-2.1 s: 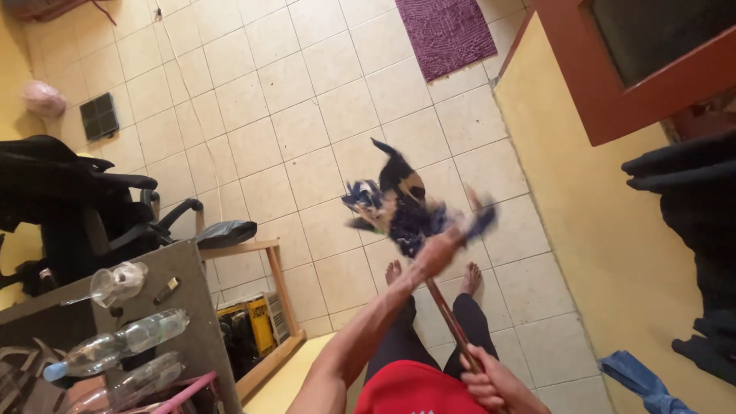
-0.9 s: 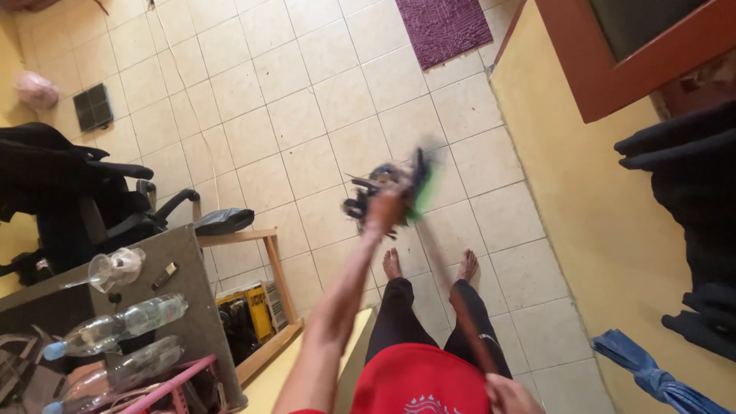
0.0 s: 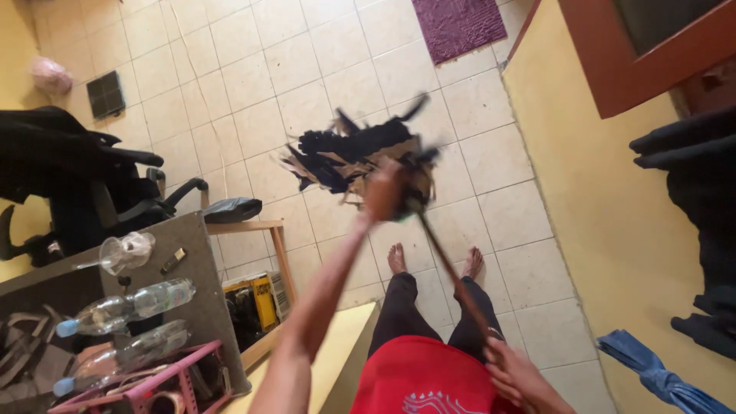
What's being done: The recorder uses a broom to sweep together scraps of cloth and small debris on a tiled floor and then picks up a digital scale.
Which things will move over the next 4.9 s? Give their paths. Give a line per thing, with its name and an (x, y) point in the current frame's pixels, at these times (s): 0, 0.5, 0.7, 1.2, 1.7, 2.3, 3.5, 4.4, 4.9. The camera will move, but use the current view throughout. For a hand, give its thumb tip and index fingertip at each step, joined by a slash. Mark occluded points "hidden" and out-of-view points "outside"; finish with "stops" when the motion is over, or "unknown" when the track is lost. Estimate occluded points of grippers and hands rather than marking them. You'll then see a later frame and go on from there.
broom with green head and metal handle: (443, 262) (438, 272) (488, 287) (537, 404) (472, 354) (409, 244) (444, 180) (470, 152) (503, 107)
bundle of navy and tan cloth strips: (359, 156) (387, 173) (387, 181) (358, 164) (322, 157) (306, 172) (345, 192) (358, 144) (350, 86)
left hand: (399, 182)/(402, 173) (410, 179)/(411, 166) (367, 163)/(363, 154) (351, 157)/(349, 146) (295, 151)/(291, 148) (287, 159)/(282, 158) (322, 190)/(315, 190) (334, 142)/(329, 144) (330, 98)/(326, 100)
right hand: (495, 339)/(497, 363) (500, 372)/(505, 392) (527, 381)/(521, 398) outside (467, 358)/(467, 372) (406, 250)/(404, 247) (449, 200)/(447, 202) (460, 151)/(463, 155) (497, 111)/(496, 115)

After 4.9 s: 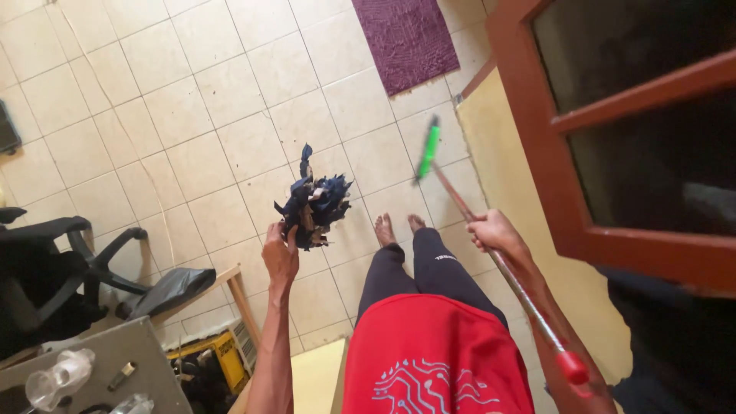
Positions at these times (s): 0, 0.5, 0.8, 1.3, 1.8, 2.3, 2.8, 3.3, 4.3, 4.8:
broom with green head and metal handle: (471, 219) (421, 163) (462, 140) (429, 142) (401, 156) (425, 293) (373, 235) (370, 245) (327, 275) (349, 321)
bundle of navy and tan cloth strips: (314, 206) (319, 216) (330, 231) (333, 247) (350, 281) (385, 348) (417, 399) (424, 386) (437, 353) (428, 342)
left hand: (294, 225)/(288, 223) (300, 218)/(294, 220) (306, 226)/(299, 229) (314, 259)/(309, 264) (325, 322)/(322, 327) outside outside outside (535, 388)/(548, 391) (513, 313)/(520, 317)
right hand: (466, 223)/(465, 226) (417, 164)/(424, 163) (458, 146)/(462, 151) (416, 139)/(416, 143) (399, 162)/(399, 157) (433, 303)/(429, 298) (383, 238)/(377, 236) (381, 248)/(369, 242) (335, 272)/(324, 265) (354, 319)/(347, 315)

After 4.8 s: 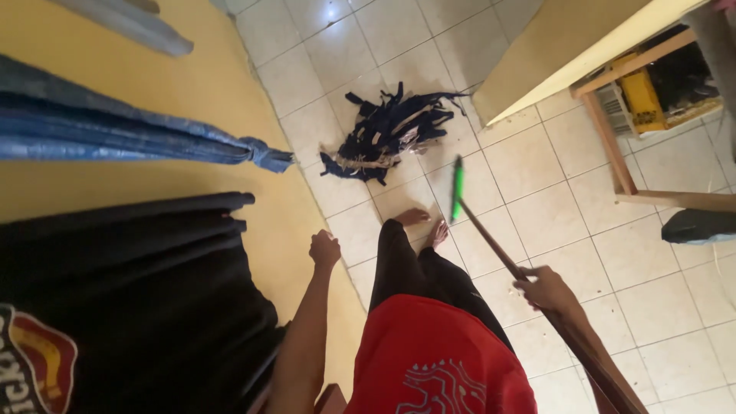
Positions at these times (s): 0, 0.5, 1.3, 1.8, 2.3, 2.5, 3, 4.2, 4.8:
broom with green head and metal handle: (517, 274) (444, 228) (517, 360) (511, 404) (504, 385) (493, 383) (484, 375) (525, 413) (556, 338)
left hand: (337, 240)/(330, 236) (345, 265)/(337, 261) (366, 219)/(361, 217) (413, 223)/(408, 219) (562, 296)/(558, 287) (593, 307)/(588, 300) (575, 277)/(571, 271) (570, 218)/(565, 212) (537, 239)/(533, 233)
right hand: (515, 284)/(518, 274) (442, 236)/(441, 227) (510, 362)/(509, 362) outside/(502, 407) (496, 381)/(492, 383) (487, 378)/(483, 381) (481, 372)/(478, 374) (518, 405)/(516, 408) (551, 338)/(554, 331)

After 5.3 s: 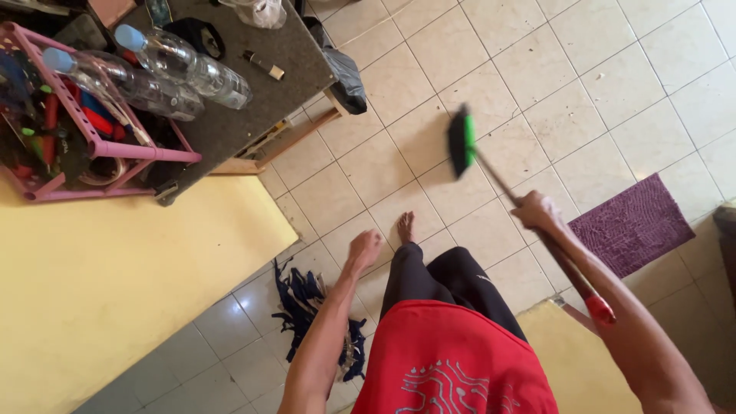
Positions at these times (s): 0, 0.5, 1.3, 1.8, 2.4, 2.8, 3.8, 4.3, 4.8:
broom with green head and metal handle: (520, 205) (481, 190) (397, 186) (483, 131) (431, 144) (573, 73) outside (620, 68) (378, 237)
left hand: (384, 240)/(379, 240) (514, 210)/(511, 176) (417, 173)/(412, 184) (524, 138)/(490, 159) (439, 163)/(429, 165) (573, 92)/(559, 103) (558, 38)/(544, 50) (593, 133)/(570, 122) (365, 248)/(370, 248)
right hand: (506, 214)/(510, 207) (513, 179)/(505, 194) (440, 195)/(450, 230) (630, 139)/(646, 177) (496, 143)/(498, 165) (635, 86)/(648, 111) outside (667, 139)/(651, 148) unknown

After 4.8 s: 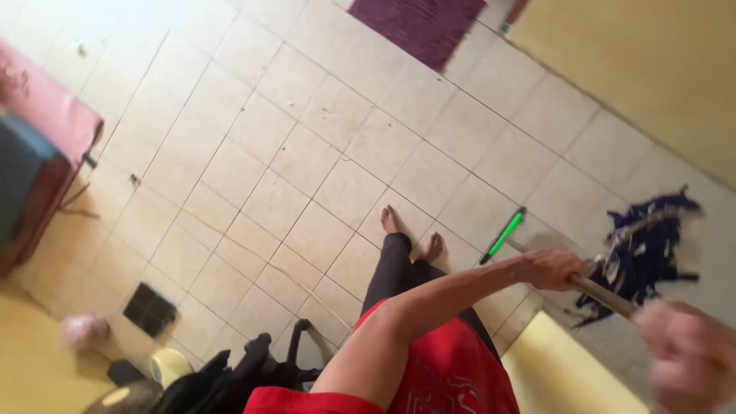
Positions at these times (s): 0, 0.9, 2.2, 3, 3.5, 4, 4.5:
broom with green head and metal handle: (554, 271) (410, 201) (466, 125) (540, 7) outside (410, 7) (407, 14)
left hand: (574, 285)/(570, 278) (425, 224)/(421, 218) (466, 157)/(465, 153) (547, 32)/(544, 41) (542, 16)/(532, 33) (442, 54)/(429, 64) (447, 68)/(437, 63)

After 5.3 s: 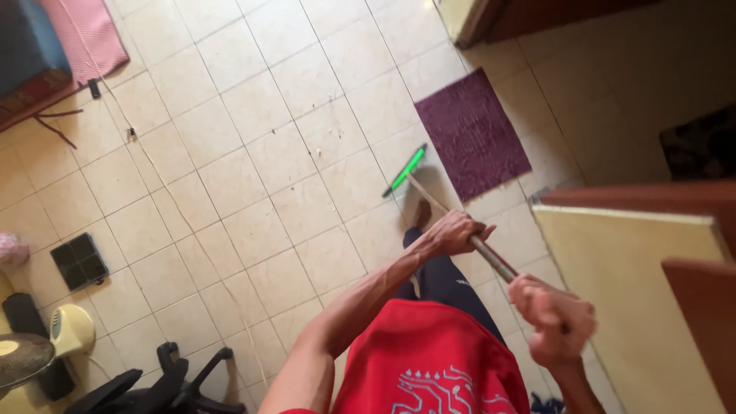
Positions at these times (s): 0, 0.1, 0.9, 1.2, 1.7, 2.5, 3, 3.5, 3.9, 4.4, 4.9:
broom with green head and metal handle: (460, 225) (448, 206) (505, 63) (461, 31) outside outside (403, 93) (378, 38) (348, 23) (369, 209) (326, 140)
left hand: (490, 229)/(470, 238) (477, 210)/(460, 220) (535, 91)/(520, 99) (485, 69)/(480, 70) outside outside (406, 80)/(409, 89) (381, 24)/(393, 36) outside (381, 180)/(378, 179) (332, 116)/(341, 122)
right hand: (540, 291)/(542, 316) (516, 255)/(519, 277) (668, 39)/(662, 73) outside/(549, 23) outside outside outside outside outside (354, 137)/(379, 129) (366, 146)/(370, 142)

